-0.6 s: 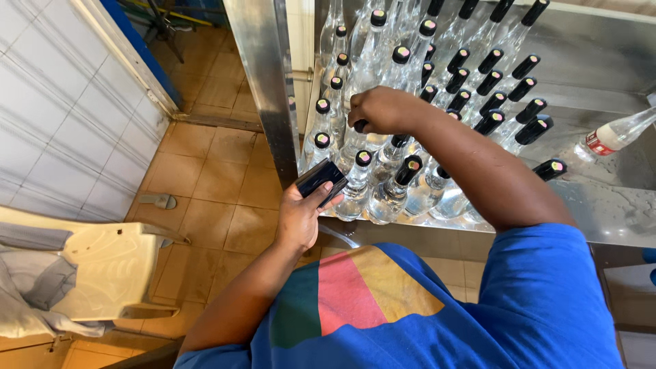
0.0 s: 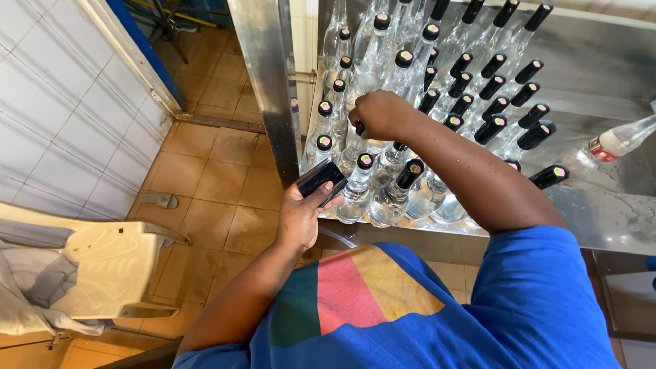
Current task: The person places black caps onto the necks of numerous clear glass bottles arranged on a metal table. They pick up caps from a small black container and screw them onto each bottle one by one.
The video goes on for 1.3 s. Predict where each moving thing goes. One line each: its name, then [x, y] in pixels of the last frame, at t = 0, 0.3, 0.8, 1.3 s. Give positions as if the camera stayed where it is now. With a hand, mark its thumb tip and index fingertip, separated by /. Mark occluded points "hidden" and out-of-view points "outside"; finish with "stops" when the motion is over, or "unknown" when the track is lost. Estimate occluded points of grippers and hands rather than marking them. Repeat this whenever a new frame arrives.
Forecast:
stack of flat black cap sleeves: [321, 181] [321, 181] [321, 183] [342, 184]
left hand: [331, 182]/[327, 172] [332, 182]/[328, 173] [331, 180]/[325, 173] [355, 188]/[351, 174]
right hand: [364, 136]/[361, 125] [355, 137]/[357, 117] [357, 137]/[352, 125] [363, 176]/[364, 169]

